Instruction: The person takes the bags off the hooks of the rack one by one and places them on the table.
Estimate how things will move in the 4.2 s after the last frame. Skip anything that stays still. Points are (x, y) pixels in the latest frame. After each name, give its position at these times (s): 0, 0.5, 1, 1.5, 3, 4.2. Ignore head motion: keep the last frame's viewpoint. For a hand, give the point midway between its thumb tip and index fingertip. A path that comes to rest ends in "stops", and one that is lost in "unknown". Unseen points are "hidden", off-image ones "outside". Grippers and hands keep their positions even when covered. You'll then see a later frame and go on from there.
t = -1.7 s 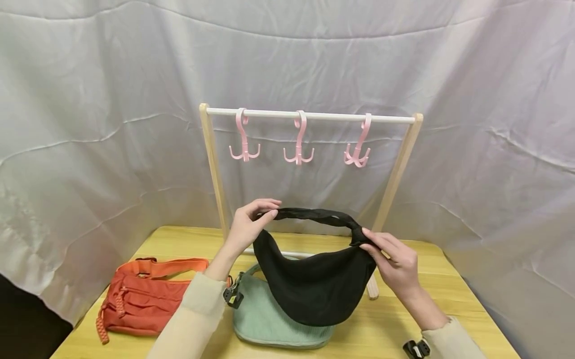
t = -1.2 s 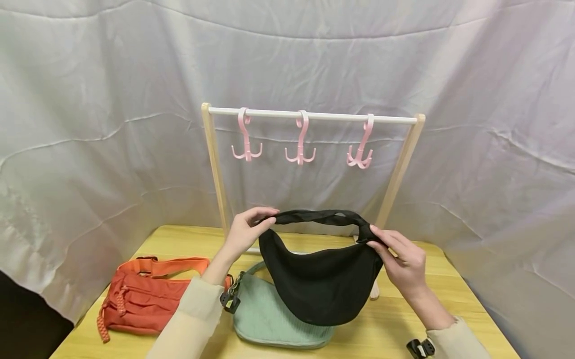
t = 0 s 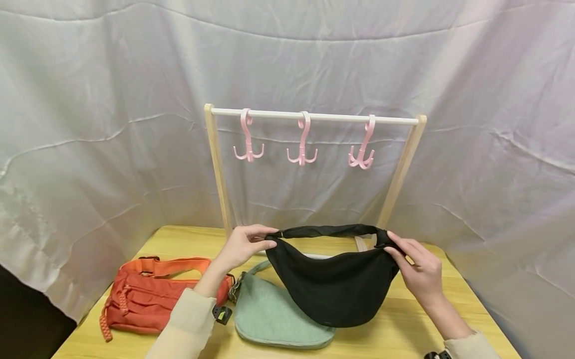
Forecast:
black crescent shoulder bag: (334, 287) (339, 287) (352, 289) (373, 291) (429, 303) (431, 324)
left hand: (279, 237) (284, 240) (300, 243) (320, 246) (378, 256) (370, 273)
right hand: (390, 241) (394, 246) (409, 247) (429, 251) (481, 262) (465, 286)

